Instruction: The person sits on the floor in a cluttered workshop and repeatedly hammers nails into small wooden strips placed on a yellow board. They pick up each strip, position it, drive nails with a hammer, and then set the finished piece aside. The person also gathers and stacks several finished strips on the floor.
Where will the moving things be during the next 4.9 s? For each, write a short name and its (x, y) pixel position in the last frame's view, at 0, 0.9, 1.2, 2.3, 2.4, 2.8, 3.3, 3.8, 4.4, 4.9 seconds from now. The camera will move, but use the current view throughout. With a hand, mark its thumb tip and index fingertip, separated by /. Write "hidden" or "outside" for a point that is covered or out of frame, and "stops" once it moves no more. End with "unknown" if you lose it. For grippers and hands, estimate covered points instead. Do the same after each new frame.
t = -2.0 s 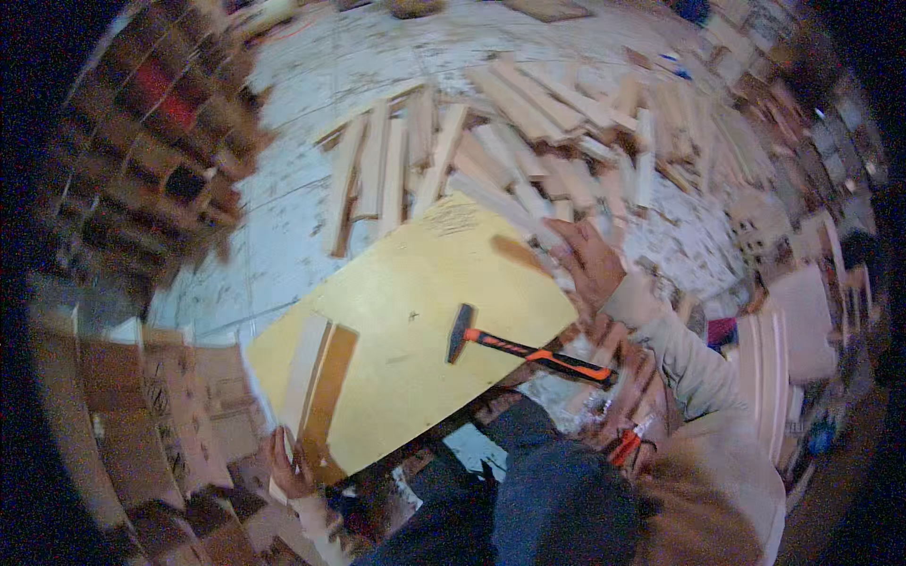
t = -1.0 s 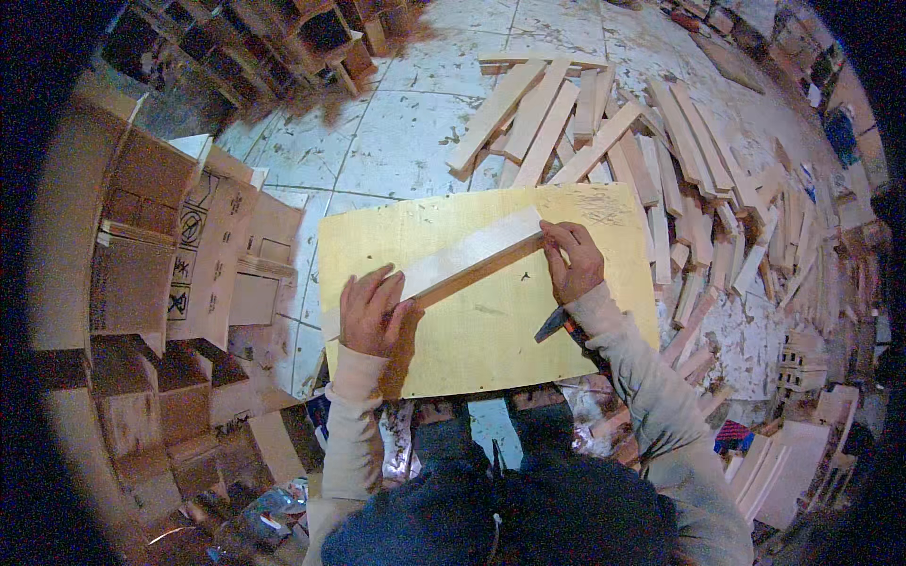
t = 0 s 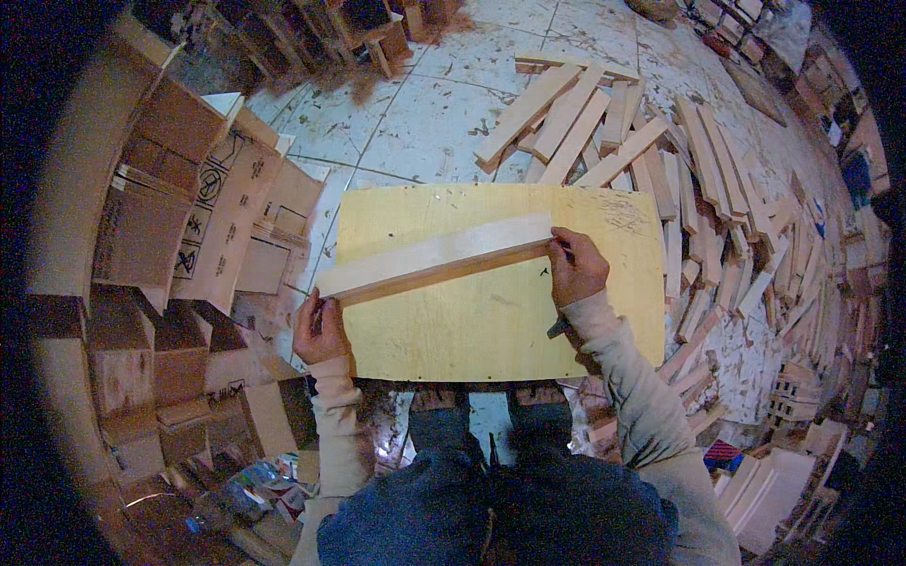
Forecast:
hammer with orange and black handle: (563, 328) (563, 328) (563, 328) (563, 328) (563, 328) (563, 328) (594, 351) (572, 274) (752, 250) (594, 312)
wide pale wooden strip: (433, 253) (432, 253) (430, 254) (428, 253) (428, 254) (405, 261) (435, 259) (430, 258) (432, 259) (437, 242)
small metal nail: hidden hidden hidden hidden hidden (489, 221) (531, 234) hidden hidden hidden
left hand: (331, 306)/(318, 292) (327, 306)/(315, 292) (322, 315)/(308, 299) (300, 410)/(297, 405) (292, 394)/(289, 391) (490, 229)/(488, 212) (530, 239)/(528, 224) (527, 244)/(521, 217) (503, 226)/(502, 196) (414, 273)/(396, 230)
right hand: (556, 244)/(558, 229) (551, 255)/(545, 233) (544, 257)/(536, 232) (542, 259)/(536, 234) (542, 259)/(536, 234) (543, 260)/(534, 234) (610, 386)/(630, 381) (588, 323)/(589, 343) (681, 338)/(640, 347) (597, 359)/(598, 365)

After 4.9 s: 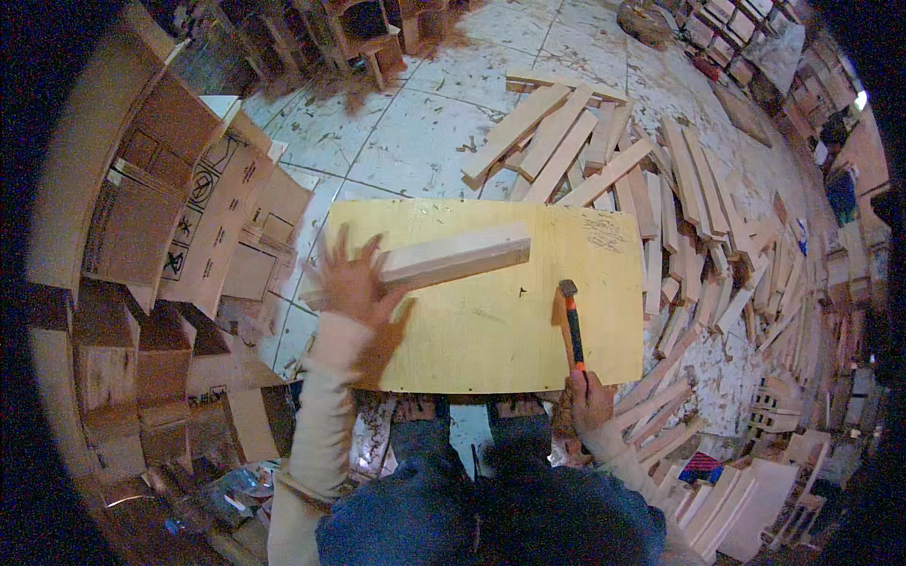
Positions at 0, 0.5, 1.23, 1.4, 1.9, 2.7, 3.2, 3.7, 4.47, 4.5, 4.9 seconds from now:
hammer with orange and black handle: (573, 328) (497, 301) (459, 321) (456, 318) (459, 319) (483, 318) (483, 322) (490, 328) (480, 329) (477, 328) (561, 350)
wide pale wooden strip: (422, 256) (436, 252) (498, 248) (498, 248) (498, 248) (507, 243) (517, 240) (498, 236) (504, 246) stops
narrow plywood strip: (432, 275) (440, 270) hidden hidden hidden hidden hidden (493, 257) hidden hidden hidden
small metal nail: hidden hidden hidden hidden hidden (414, 288) (416, 291) (410, 267) hidden hidden hidden
left hand: (398, 286)/(382, 243) (353, 308)/(346, 283) (288, 412)/(281, 406) (307, 407)/(299, 396) (271, 402)/(265, 396) (411, 300)/(410, 284) (416, 302)/(404, 282) (411, 311)/(391, 272) (418, 319)/(393, 279) stops
right hand: (576, 373)/(577, 379) (510, 355)/(519, 368) (477, 366)/(487, 372) (475, 363)/(487, 370) (481, 366)/(492, 377) (504, 367)/(513, 376) (496, 385)/(505, 384) (516, 373)/(531, 377) (514, 382)/(522, 384) (512, 381)/(521, 383) (503, 385)/(523, 393)

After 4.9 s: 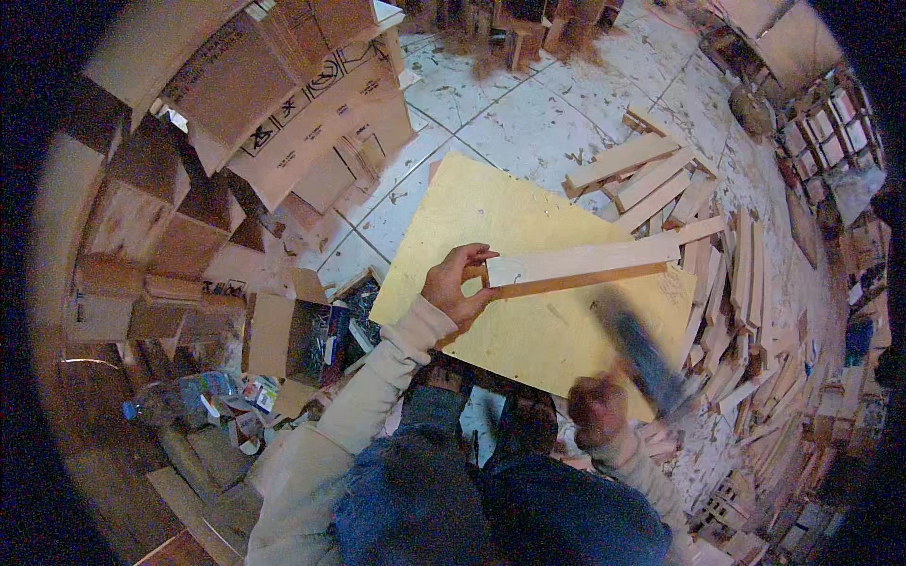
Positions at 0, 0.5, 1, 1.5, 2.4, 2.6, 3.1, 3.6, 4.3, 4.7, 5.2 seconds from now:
hammer with orange and black handle: (633, 365) (559, 324) (678, 367) (670, 350) stops
wide pale wooden strip: (585, 260) (588, 260) (465, 204) (459, 275) (497, 284) (512, 288) hidden hidden hidden hidden hidden
narrow plywood strip: hidden hidden (460, 237) (487, 270) (503, 275) (519, 279) hidden hidden hidden hidden hidden
wide pale wooden strip: hidden hidden hidden (690, 300) (757, 301) (713, 242) (527, 274) (522, 279) (512, 254) (510, 252) (508, 247)
left hand: (495, 291)/(483, 247) (494, 297)/(484, 255) (451, 249)/(378, 140) (572, 307)/(588, 288) (399, 271)/(381, 247) (408, 259)/(387, 233) (383, 253)/(376, 235) (388, 280)/(381, 258) (370, 254)/(363, 237) (367, 250)/(361, 237) (367, 247)/(361, 233)
right hand: (565, 380)/(574, 394) (552, 373)/(552, 374) (626, 408)/(631, 423) (674, 348)/(685, 347) (784, 342)/(783, 338) (774, 341)/(764, 331) (629, 302)/(630, 291) (621, 326)/(632, 307) (616, 303)/(624, 288) (617, 299)/(622, 286) (609, 299)/(617, 277)

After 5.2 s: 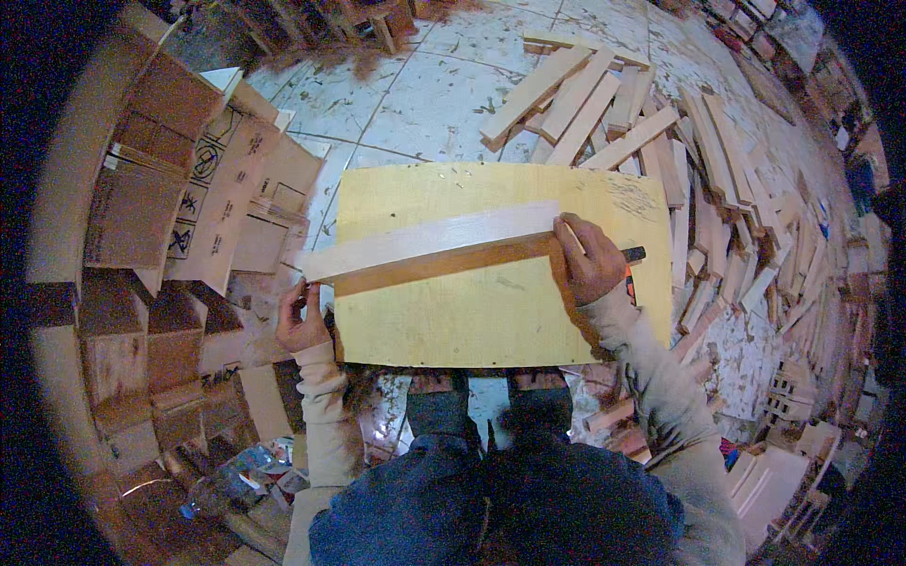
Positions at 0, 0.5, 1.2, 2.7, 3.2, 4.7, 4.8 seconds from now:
hammer with orange and black handle: (630, 287) (630, 287) (630, 287) (640, 269) (795, 482) (529, 304) (528, 302)
wide pale wooden strip: (432, 236) (432, 237) (432, 235) (424, 240) (426, 238) (551, 216) (551, 216)
left hand: (313, 290)/(302, 280) (265, 358)/(255, 350) (298, 396)/(294, 384) (533, 228)/(528, 199) (511, 209)/(512, 181) (260, 352)/(255, 345) (278, 370)/(273, 364)
right hand: (562, 245)/(557, 219) (569, 250)/(552, 218) (550, 253)/(543, 222) (632, 329)/(622, 344) (758, 409)/(724, 407) (541, 344)/(548, 355) (539, 347)/(546, 353)

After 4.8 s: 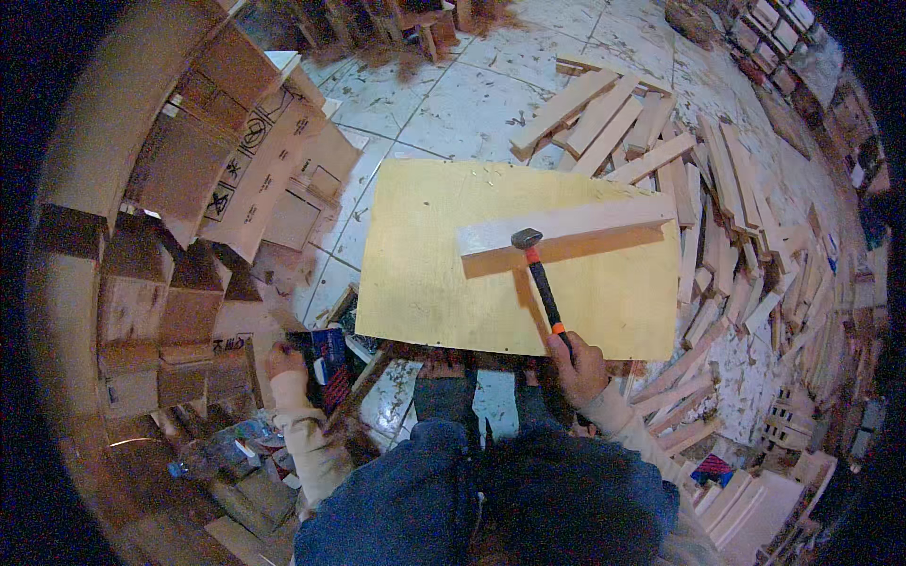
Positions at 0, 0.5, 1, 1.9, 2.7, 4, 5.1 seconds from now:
hammer with orange and black handle: (544, 289) (555, 289) (552, 286) (563, 270) (556, 267) (604, 364) (604, 364)
wide pale wooden strip: (569, 222) (569, 222) (572, 221) (570, 221) (571, 219) (756, 524) (714, 553)
left hand: (291, 346)/(287, 340) (313, 362)/(309, 354) (474, 253)/(467, 226) (477, 255)/(464, 211) (478, 262)/(461, 221) (487, 293)/(493, 256) (459, 285)/(465, 255)
right hand: (548, 340)/(554, 350) (559, 339)/(565, 350) (562, 341)/(569, 360) (583, 334)/(584, 341) (549, 341)/(561, 336) (731, 543)/(746, 543) (687, 530)/(708, 530)

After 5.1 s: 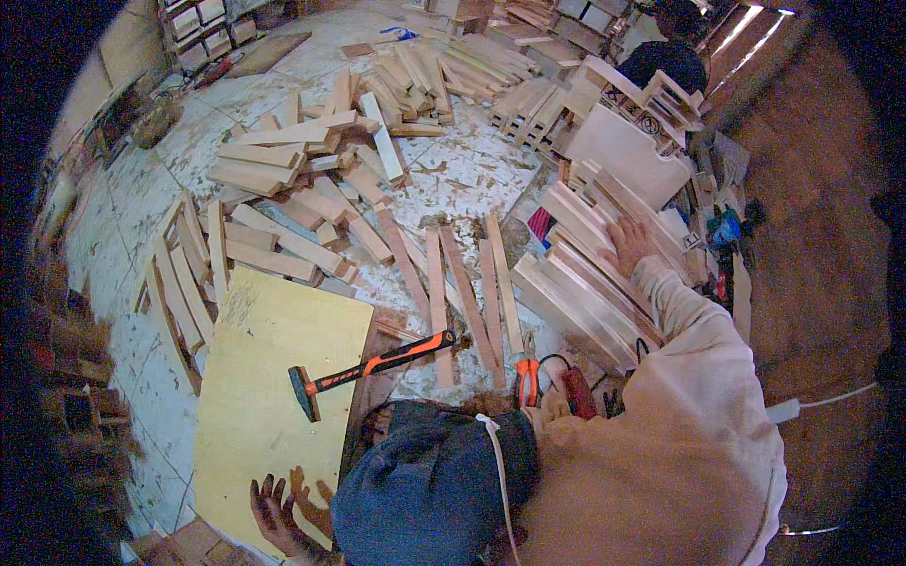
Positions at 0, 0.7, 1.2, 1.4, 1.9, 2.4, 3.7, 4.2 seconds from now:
pale wooden strip: (405, 263) (405, 263) (390, 227) (361, 215) (263, 295) (228, 349) (245, 467) (189, 449)
narrow plywood strip: hidden hidden hidden hidden hidden hidden (244, 323) (250, 461)
left hand: (266, 499)/(252, 479) (270, 499)/(260, 483) (275, 522)/(268, 509) (271, 517)/(262, 505) (261, 502)/(246, 487) (260, 496)/(235, 484) (263, 538)/(245, 534) (235, 524)/(207, 516)
right hand: (601, 253)/(610, 224) (491, 252)/(491, 228) (377, 256)/(387, 249) (394, 238)/(396, 257) (332, 298)/(333, 265) (281, 335)/(275, 310) (311, 317)/(288, 286) (259, 432)/(239, 432)

